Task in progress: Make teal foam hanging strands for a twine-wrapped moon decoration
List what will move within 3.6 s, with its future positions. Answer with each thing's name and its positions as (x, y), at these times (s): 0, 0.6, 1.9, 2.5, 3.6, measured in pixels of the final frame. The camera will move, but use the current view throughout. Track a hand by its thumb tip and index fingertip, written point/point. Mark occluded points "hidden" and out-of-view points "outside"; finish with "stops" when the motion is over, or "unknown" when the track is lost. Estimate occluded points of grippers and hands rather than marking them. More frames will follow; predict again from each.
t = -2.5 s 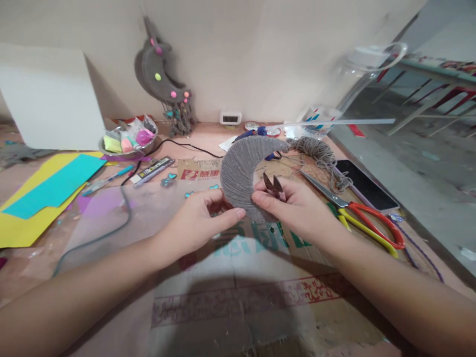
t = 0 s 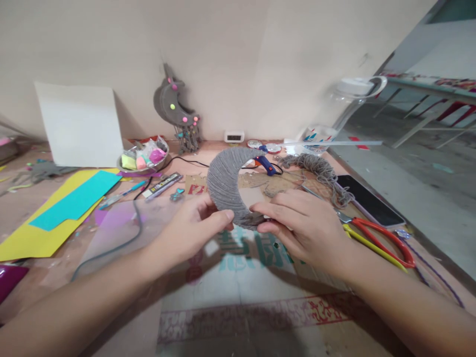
gray twine-wrapped crescent moon: (223, 182) (228, 185) (235, 195) (243, 193) (249, 197)
small dark thread snips: (260, 216) (265, 208) (262, 214) (270, 213) (267, 211)
left hand: (233, 212)/(232, 217) (238, 216)/(243, 216) (242, 227)/(246, 229) (252, 237)/(249, 236) (256, 243)/(257, 252)
right hand: (259, 225)/(254, 210) (264, 215)/(255, 201) (260, 220)/(253, 209) (254, 219)/(259, 225) (251, 216)/(262, 223)

